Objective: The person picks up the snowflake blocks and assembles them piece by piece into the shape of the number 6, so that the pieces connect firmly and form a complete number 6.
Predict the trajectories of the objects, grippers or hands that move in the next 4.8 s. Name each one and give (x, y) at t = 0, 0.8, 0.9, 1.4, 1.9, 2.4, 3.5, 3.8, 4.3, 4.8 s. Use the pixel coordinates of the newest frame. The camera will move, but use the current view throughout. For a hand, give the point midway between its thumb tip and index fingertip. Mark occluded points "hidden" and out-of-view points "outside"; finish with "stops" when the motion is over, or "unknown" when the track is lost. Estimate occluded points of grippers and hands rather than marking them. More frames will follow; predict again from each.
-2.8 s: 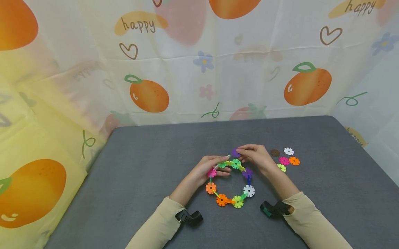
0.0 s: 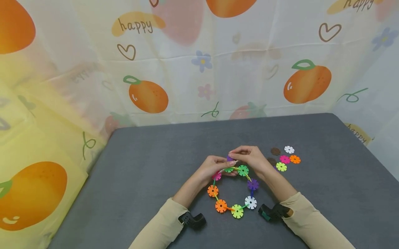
multicolored snowflake block ring: (233, 191) (229, 185) (228, 185) (230, 187) (224, 180) (222, 184) (227, 181) (228, 180) (226, 181) (225, 185)
purple snowflake block: (230, 158) (237, 155) (236, 155) (235, 155) (238, 145) (238, 147) (235, 149) (233, 150) (227, 153) (224, 156)
left hand: (232, 163) (225, 158) (225, 159) (227, 160) (221, 151) (220, 153) (226, 155) (226, 154) (219, 153) (218, 156)
right hand: (227, 153) (232, 151) (232, 151) (231, 150) (234, 141) (233, 144) (229, 145) (230, 143) (230, 163) (228, 167)

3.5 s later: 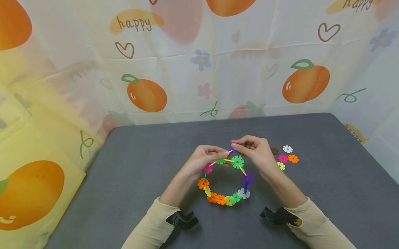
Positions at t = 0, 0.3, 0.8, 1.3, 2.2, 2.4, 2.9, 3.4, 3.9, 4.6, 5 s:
purple snowflake block: (234, 149) (232, 150) (225, 153) (223, 156) stops
brown snowflake block: (274, 151) (274, 151) (274, 151) (274, 151) (274, 151) (274, 151) (274, 151) (248, 151) (232, 152) (229, 156) (228, 156)
left hand: (224, 154) (224, 153) (218, 152) (217, 156) stops
right hand: (228, 145) (229, 143) (228, 162) (227, 166) (256, 143) (264, 144) (268, 151) (245, 147) (231, 153) (227, 159) (226, 157)

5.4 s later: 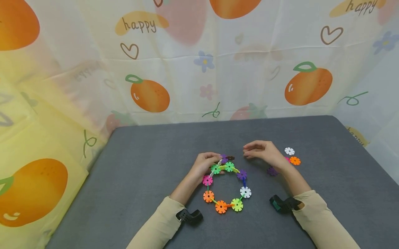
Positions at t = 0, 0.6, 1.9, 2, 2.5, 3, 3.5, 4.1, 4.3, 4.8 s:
multicolored snowflake block ring: (227, 187) (227, 187) (226, 188) (226, 188) (226, 190) (227, 193) stops
brown snowflake block: (272, 162) (272, 161) (242, 153) (239, 154) (236, 156) (234, 161) (234, 160) (232, 161) stops
right hand: (241, 150) (264, 159) (240, 152) (238, 152) (234, 155) (232, 157) (232, 156) (230, 158) (229, 158) (231, 154)

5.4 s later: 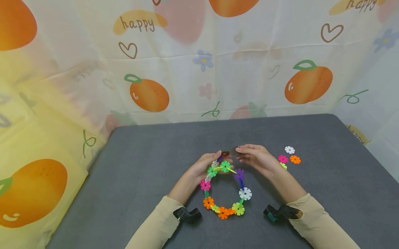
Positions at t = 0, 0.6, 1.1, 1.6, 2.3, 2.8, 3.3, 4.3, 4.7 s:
brown snowflake block: (236, 152) (235, 155) (233, 158) (233, 157) (233, 154) (230, 153) (228, 155) stops
right hand: (233, 150) (232, 150) (230, 154) (231, 153) (235, 148) (258, 144) (279, 145) (283, 150) (284, 151)

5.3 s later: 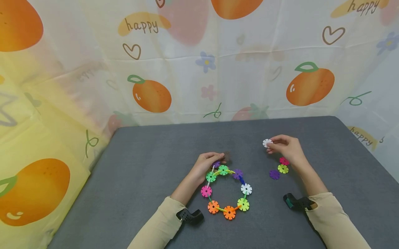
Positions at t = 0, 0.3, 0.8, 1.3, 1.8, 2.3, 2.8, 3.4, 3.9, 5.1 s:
brown snowflake block: (223, 161) (223, 161) (223, 162) (223, 162) (222, 162) (220, 154) (221, 153) (221, 158) (222, 164) (221, 164)
white snowflake block: (267, 143) (247, 149) (236, 159) (235, 159) (235, 159) (237, 150) (236, 150) (235, 154) (232, 161) (230, 156)
right hand: (263, 143) (244, 150) (233, 159) (232, 160) (232, 161) (234, 151) (233, 152) (232, 156) (230, 162) (257, 145)

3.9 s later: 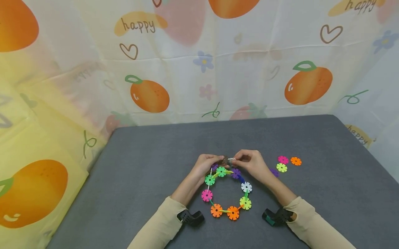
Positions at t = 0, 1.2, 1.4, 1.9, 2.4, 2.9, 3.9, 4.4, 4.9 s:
pink snowflake block: (283, 160) (283, 160) (283, 160) (283, 160) (284, 161) (277, 149) (239, 156) (236, 158) (234, 159)
right hand: (228, 162) (255, 145) (266, 144) (277, 154) (279, 160) (272, 147) (237, 155) (233, 157) (231, 158)

